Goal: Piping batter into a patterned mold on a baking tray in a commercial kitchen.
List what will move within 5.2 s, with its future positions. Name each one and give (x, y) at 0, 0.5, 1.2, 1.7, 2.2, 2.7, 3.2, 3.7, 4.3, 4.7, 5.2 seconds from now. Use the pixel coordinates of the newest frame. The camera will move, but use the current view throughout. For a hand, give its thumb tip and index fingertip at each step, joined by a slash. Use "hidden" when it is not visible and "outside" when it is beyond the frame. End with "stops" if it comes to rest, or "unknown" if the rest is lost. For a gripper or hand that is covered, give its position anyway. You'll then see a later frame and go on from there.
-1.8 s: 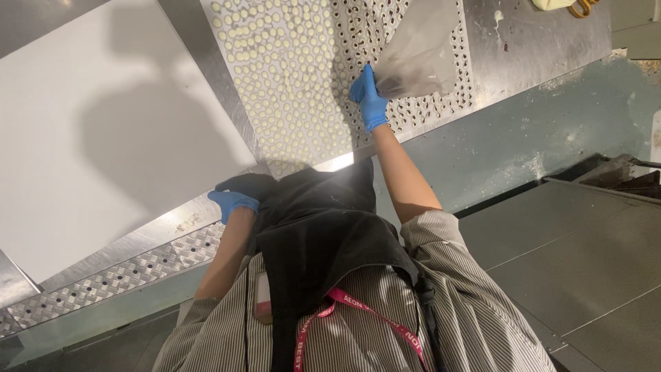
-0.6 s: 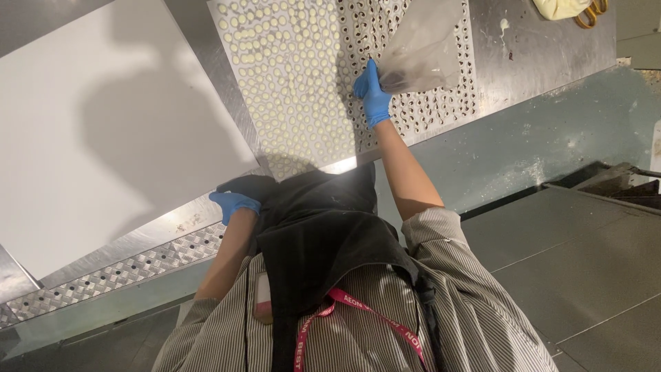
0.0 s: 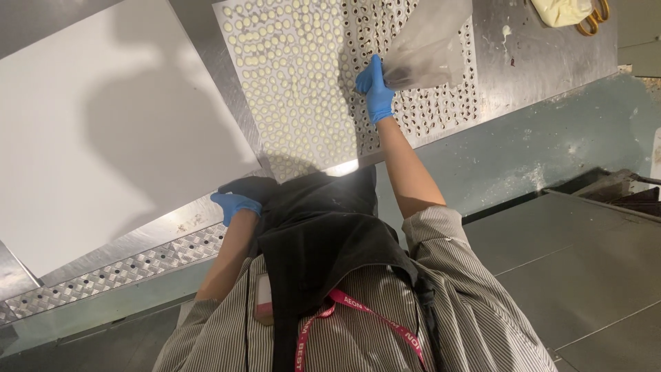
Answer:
clear piping bag with dark chocolate: (427, 50) (428, 47) (426, 44) (428, 36) (425, 34) (425, 30) (431, 30) (425, 23) (427, 18) (422, 18) (424, 10)
right hand: (376, 57)/(371, 79) (376, 56)/(372, 77) (376, 51)/(370, 73) (375, 43)/(372, 59) (372, 40)/(366, 62) (371, 36)/(366, 58) (375, 33)/(367, 56) (372, 28)/(364, 52) (373, 22)/(363, 42) (369, 24)/(361, 45) (373, 11)/(366, 35)

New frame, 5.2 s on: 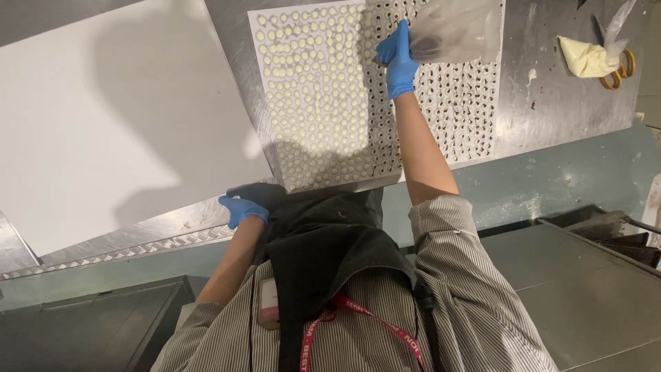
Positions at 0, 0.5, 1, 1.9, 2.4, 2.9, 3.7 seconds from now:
clear piping bag with dark chocolate: (454, 31) (453, 30) (458, 30) (461, 17) (472, 13) (464, 10) (465, 1)
right hand: (405, 25)/(394, 47) (402, 27)/(392, 49) (404, 24)/(394, 47) (406, 17)/(396, 35) (415, 10)/(402, 35) (407, 12)/(398, 32) (409, 4)/(399, 27)

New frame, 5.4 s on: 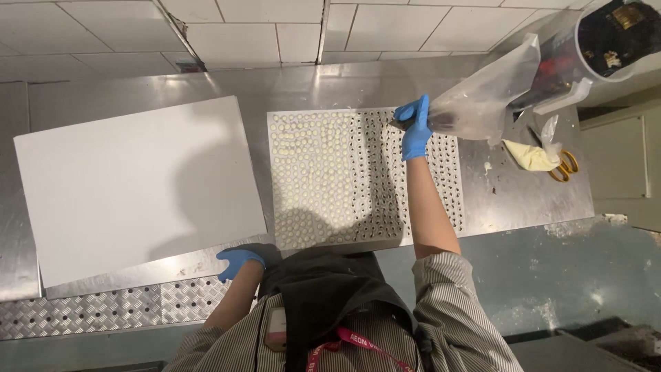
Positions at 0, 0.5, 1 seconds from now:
clear piping bag with dark chocolate: (479, 101) (464, 86) (458, 84)
right hand: (425, 97)/(409, 113) (409, 90)/(394, 110) (401, 85)/(387, 106)

